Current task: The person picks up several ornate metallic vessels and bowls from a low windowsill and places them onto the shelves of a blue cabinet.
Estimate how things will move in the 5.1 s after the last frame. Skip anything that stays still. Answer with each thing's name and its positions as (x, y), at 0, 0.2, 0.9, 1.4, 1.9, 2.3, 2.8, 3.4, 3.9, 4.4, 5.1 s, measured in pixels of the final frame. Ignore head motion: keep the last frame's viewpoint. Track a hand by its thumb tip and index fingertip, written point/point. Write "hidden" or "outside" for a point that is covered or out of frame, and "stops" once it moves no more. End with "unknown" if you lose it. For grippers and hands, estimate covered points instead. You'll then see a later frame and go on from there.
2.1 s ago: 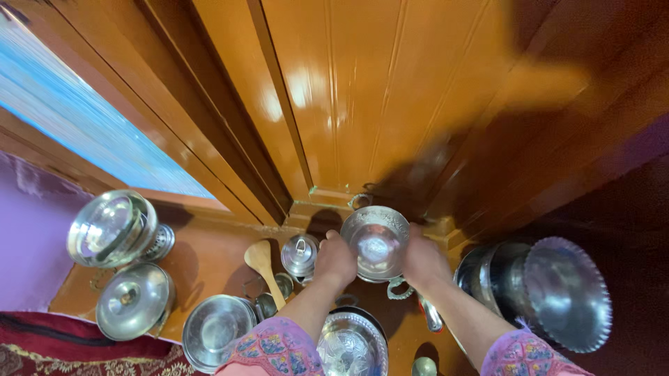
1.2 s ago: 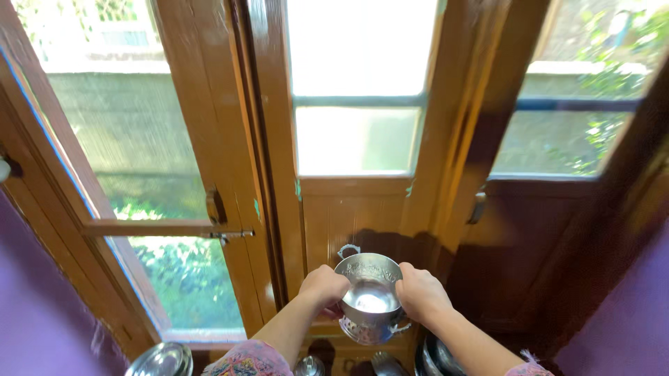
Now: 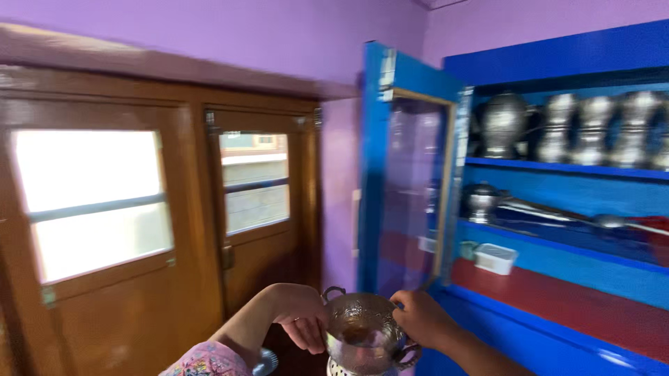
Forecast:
open silver footed bowl with handles: (363, 334) (440, 318) (542, 268) (528, 245) (525, 230) (524, 228) (521, 226) (520, 224) (515, 225) stops
small lidded silver footed bowl: (481, 203) (481, 203) (481, 203) (481, 203) (481, 203) (490, 208) (484, 208) (495, 205) (493, 206) (490, 207) (474, 212)
left hand: (329, 326)/(326, 339) (408, 302)/(402, 316) (513, 252)/(510, 262) (503, 227)/(505, 242) (501, 216)/(498, 227) (466, 212)/(461, 198) (465, 223)/(449, 204) (484, 223)/(464, 205) (467, 216)/(469, 207) (461, 218)/(463, 209) (446, 211)/(433, 206)
right hand: (393, 308)/(386, 302) (469, 298)/(468, 298) (579, 258)/(573, 253) (547, 252)/(556, 236) (535, 235)/(546, 225) (527, 234)/(538, 224) (525, 237)/(541, 216) (521, 237)/(539, 218) (516, 238)/(528, 221) (515, 238)/(528, 221) (521, 236)/(531, 217)

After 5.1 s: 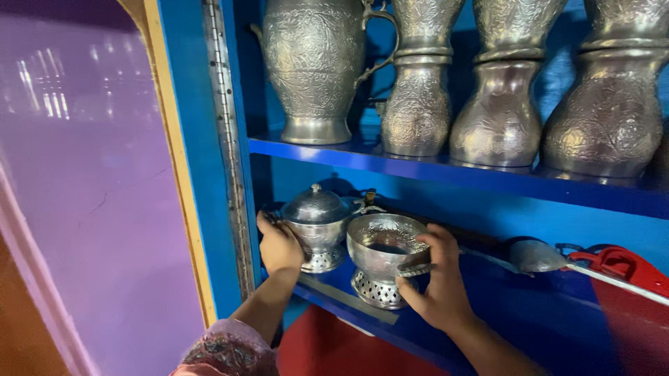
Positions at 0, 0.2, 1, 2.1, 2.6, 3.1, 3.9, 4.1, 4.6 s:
open silver footed bowl with handles: (387, 256) (384, 255) (379, 250) (381, 252) (370, 245) (365, 244) (362, 244) (363, 243) (368, 245)
small lidded silver footed bowl: (317, 227) (316, 225) (320, 224) (321, 225) (313, 221) (308, 222) (304, 220) (303, 220) (305, 225)
left hand: (280, 220)/(260, 210) (277, 216)/(276, 225) (284, 218)/(276, 221) (286, 220)/(282, 219) (294, 221)/(274, 218) (305, 223)/(271, 218) (264, 208)/(271, 208) (261, 210)/(270, 211) (289, 250)/(273, 248)
right hand: (401, 279)/(421, 236) (393, 281)/(412, 246) (360, 272)/(374, 246) (366, 273)/(390, 251) (340, 261)/(362, 247) (336, 260)/(354, 242) (338, 260)/(354, 239) (339, 259)/(354, 238) (339, 272)/(345, 232)

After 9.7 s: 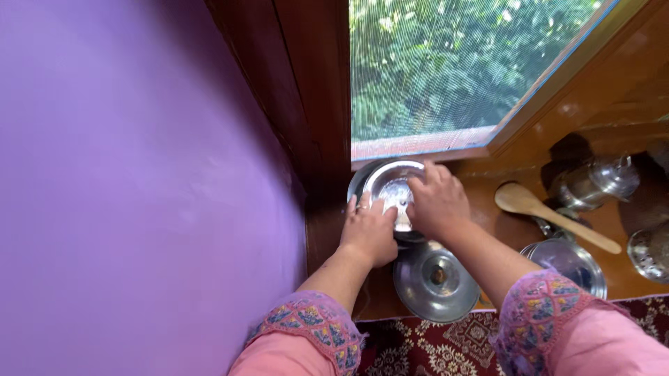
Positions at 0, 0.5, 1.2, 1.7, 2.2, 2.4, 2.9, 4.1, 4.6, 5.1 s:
domed engraved silver lid: (399, 195) (401, 198) (503, 167) outside hidden hidden hidden hidden hidden hidden
left hand: (387, 238)/(392, 216) (384, 225)/(388, 214) (448, 201)/(446, 159) outside unknown
right hand: (413, 204)/(413, 183) (431, 182)/(430, 156) (555, 154)/(553, 129) outside unknown

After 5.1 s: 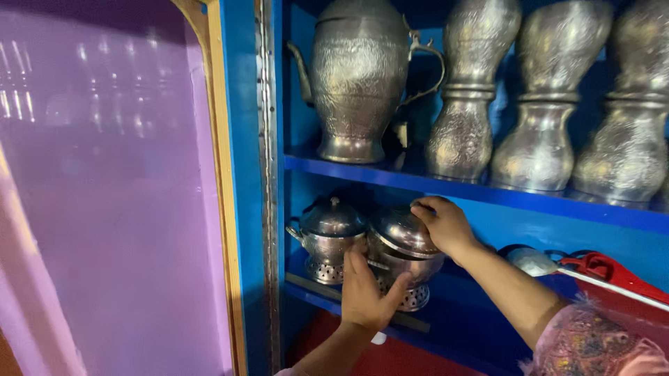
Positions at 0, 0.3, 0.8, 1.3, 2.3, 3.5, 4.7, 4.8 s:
left hand: (408, 275)/(366, 239) (412, 274)/(364, 243) (408, 267)/(369, 234) (411, 265)/(359, 228) (402, 266)/(361, 227) (370, 305)/(326, 264) unknown
right hand: (415, 210)/(417, 210) (410, 213)/(408, 210) (412, 220)/(408, 212) (420, 252)/(422, 212) (407, 263)/(418, 210) (429, 254)/(443, 213) unknown

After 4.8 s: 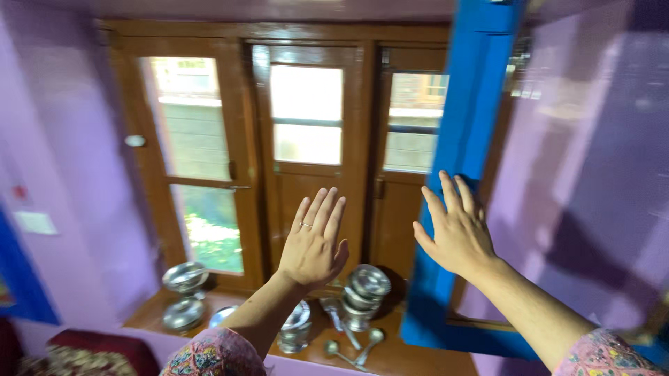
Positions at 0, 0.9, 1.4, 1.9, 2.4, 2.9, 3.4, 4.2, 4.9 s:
large lidded silver serving bowl: (295, 325) (295, 325) (295, 325) (295, 325) (295, 325) (295, 325) (295, 325) (304, 312) (305, 312)
left hand: (344, 242)/(339, 197) (242, 234)/(238, 199) (233, 238)/(237, 205) (239, 240)/(247, 209) (260, 238)/(269, 208) (274, 258)/(286, 240) (287, 293)/(293, 281) (291, 302)/(297, 301) (293, 303)/(297, 303)
right hand: (417, 226)/(428, 189) (310, 219)/(307, 190) (294, 228)/(298, 202) (298, 237)/(308, 211) (298, 255)/(312, 226) (288, 282)/(313, 256) (284, 314)/(309, 291) stops

